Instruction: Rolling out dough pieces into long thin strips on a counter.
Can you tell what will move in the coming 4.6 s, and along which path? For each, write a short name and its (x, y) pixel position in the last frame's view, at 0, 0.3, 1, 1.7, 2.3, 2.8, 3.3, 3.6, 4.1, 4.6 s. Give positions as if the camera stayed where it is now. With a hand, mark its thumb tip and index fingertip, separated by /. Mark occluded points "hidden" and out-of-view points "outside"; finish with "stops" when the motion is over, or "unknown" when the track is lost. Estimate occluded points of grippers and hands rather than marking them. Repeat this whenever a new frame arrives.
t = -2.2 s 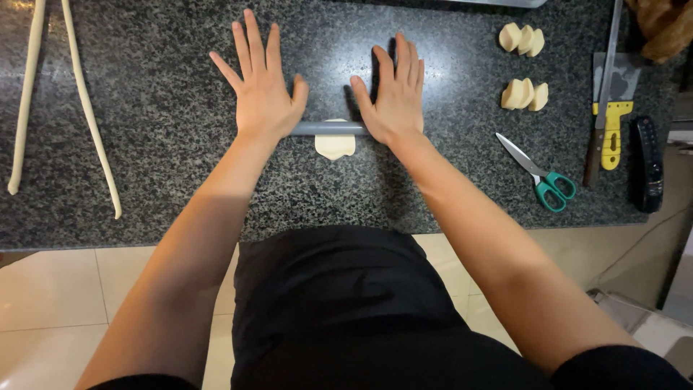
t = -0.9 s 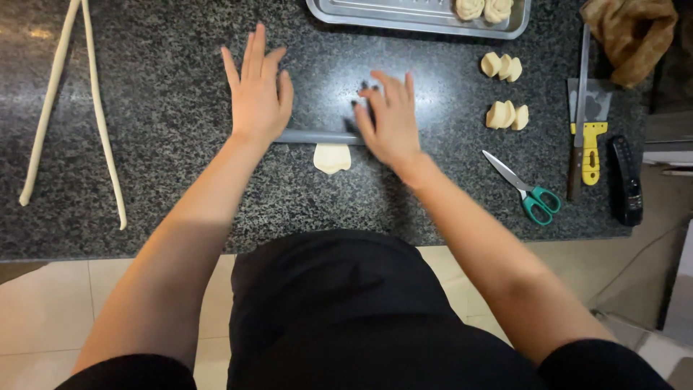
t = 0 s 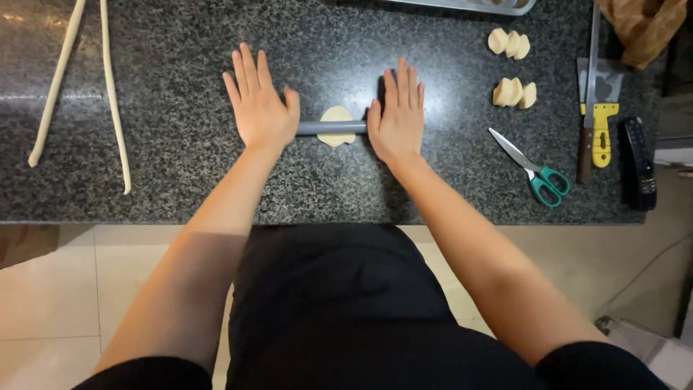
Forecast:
grey rolling pin: (332, 128) (334, 143) (336, 153) (342, 162) (342, 124) (341, 100) (336, 86) (335, 84) (347, 81) (490, 113)
pale dough piece: (336, 126) (336, 126) (336, 126) (336, 126) (336, 126) (336, 126) (336, 126) (336, 126) (336, 126) (352, 147)
left hand: (287, 87)/(256, 50) (288, 121)/(263, 77) (290, 134)/(261, 96) (307, 155)/(289, 127) (308, 112)/(284, 81) (309, 86)/(293, 45) (312, 68)/(286, 21) (307, 48)/(282, 8) (328, 116)/(333, 103) (348, 140)/(348, 112)
right hand: (377, 101)/(389, 69) (372, 133)/(389, 102) (370, 151)/(389, 118) (380, 169)/(384, 153) (377, 122)/(392, 91) (378, 86)/(394, 52) (366, 64)/(391, 32) (369, 47)/(394, 21) (382, 115)/(384, 97) (483, 159)/(495, 156)

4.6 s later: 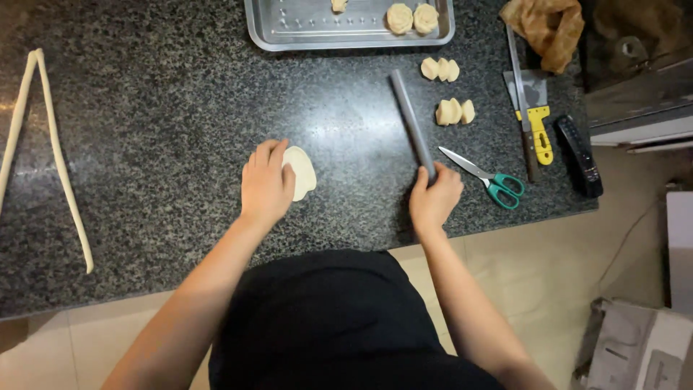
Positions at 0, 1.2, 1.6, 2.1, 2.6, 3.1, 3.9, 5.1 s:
left hand: (288, 168)/(284, 141) (297, 183)/(292, 154) (288, 165)/(288, 141) (299, 187)/(296, 159) (297, 186)/(292, 159) (293, 178)/(292, 161) (291, 185)/(289, 167) (297, 210)/(295, 178)
right hand: (422, 169)/(432, 164) (309, 186)/(303, 156) (313, 163)/(301, 141) (312, 187)/(305, 158) (309, 184)/(298, 157) (308, 168)/(302, 160) (310, 181)/(297, 175) (308, 203)/(301, 177)

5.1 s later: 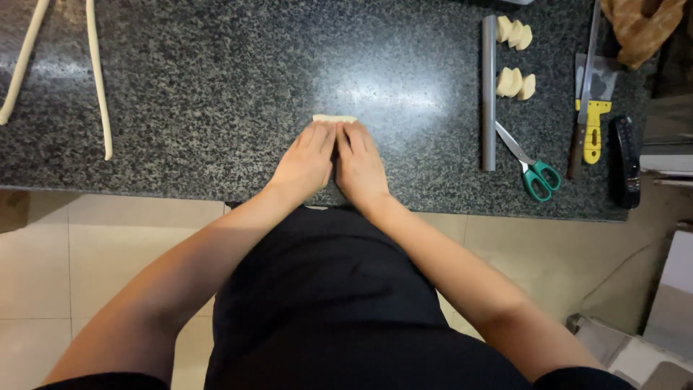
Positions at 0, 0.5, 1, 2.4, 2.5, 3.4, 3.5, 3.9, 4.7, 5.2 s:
pale dough piece: (335, 119) (334, 130) (330, 132) (325, 128) (328, 115) (326, 127) (326, 143) (335, 92) (341, 98) (329, 171)
left hand: (328, 159)/(334, 125) (324, 157)/(333, 127) (323, 167)/(328, 137) (337, 122)/(313, 75) (338, 92)/(314, 44) (342, 111)/(337, 67) (330, 159)/(328, 116) (341, 47)/outside (315, 47)/(277, 2) (282, 174)/(282, 158)
right hand: (341, 154)/(340, 125) (349, 150)/(340, 127) (342, 161)/(336, 134) (324, 113)/(341, 77) (326, 83)/(348, 46) (333, 115)/(343, 75) (327, 156)/(337, 120) (350, 39)/(393, 6) (389, 57)/(431, 33) (389, 186)/(398, 167)

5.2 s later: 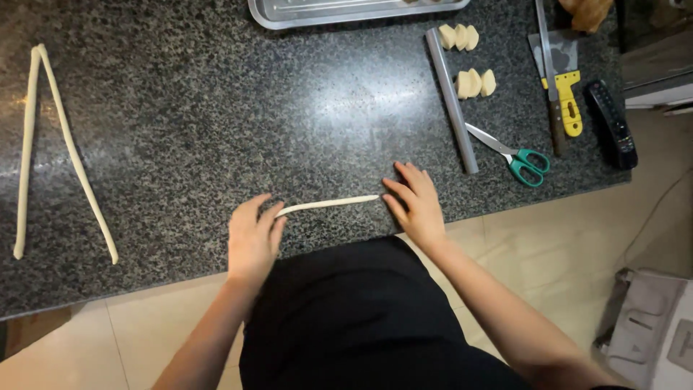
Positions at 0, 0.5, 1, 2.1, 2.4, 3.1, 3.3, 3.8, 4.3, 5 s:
pale dough piece: (326, 203) (320, 204) (327, 163) (321, 162) (323, 161) (318, 157) (318, 157) (323, 167) (322, 172) (329, 164)
left hand: (283, 219)/(279, 205) (278, 217)/(272, 210) (272, 183)/(269, 172) (254, 180)/(252, 174) (258, 180)/(252, 176) (215, 116)/(207, 97) (289, 81)/(263, 53) (293, 136)/(254, 104) (269, 150)/(227, 122) (261, 137)/(216, 112)
right hand: (387, 198)/(390, 179) (370, 196)/(376, 188) (386, 152)/(395, 150) (388, 150)/(399, 147) (388, 153)/(394, 151) (392, 113)/(388, 102) (322, 88)/(324, 63) (340, 132)/(364, 92) (369, 145)/(392, 109) (392, 116)/(428, 87)

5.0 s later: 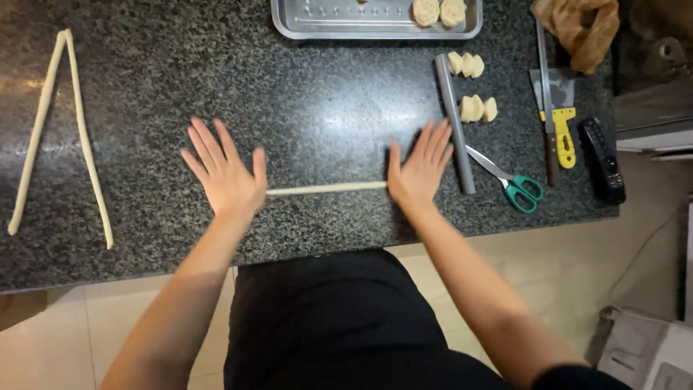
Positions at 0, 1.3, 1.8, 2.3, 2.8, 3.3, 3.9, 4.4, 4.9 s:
pale dough piece: (327, 188) (329, 214) (332, 208) (327, 221) (318, 172) (318, 167) (316, 177) (324, 178) (323, 165)
left hand: (262, 154)/(219, 124) (272, 208)/(261, 177) (269, 218)/(260, 183) (248, 235)/(245, 227) (217, 194)/(214, 189) (227, 191)/(218, 166) (318, 172)/(310, 139) (314, 170)/(277, 127) (271, 137)/(244, 100)
right hand: (395, 146)/(434, 122) (393, 197)/(406, 165) (398, 201)/(409, 171) (408, 214)/(411, 208) (415, 170)/(419, 169) (417, 172)/(419, 150) (324, 172)/(327, 141) (338, 161)/(364, 123) (380, 123)/(408, 94)

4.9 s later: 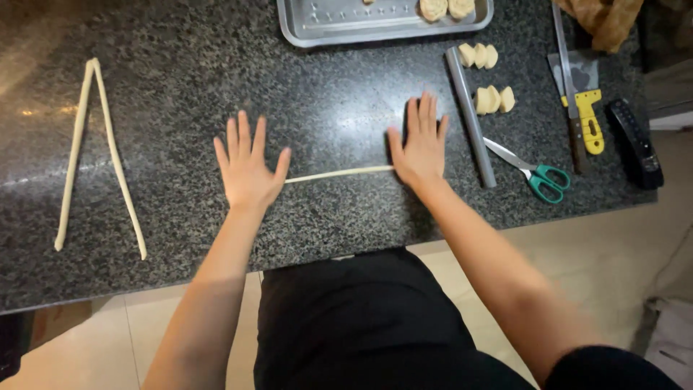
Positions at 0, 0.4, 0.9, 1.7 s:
grey rolling pin: (470, 117) (470, 117) (470, 117) (446, 121)
pale dough piece: (339, 173) (336, 180) (341, 198) (334, 207)
left hand: (287, 151)/(260, 118) (254, 147)/(223, 121) (260, 181)/(232, 148) (255, 235)/(239, 210)
right hand: (392, 128)/(419, 96) (412, 136)/(439, 103) (418, 165)/(443, 130) (432, 203)/(440, 175)

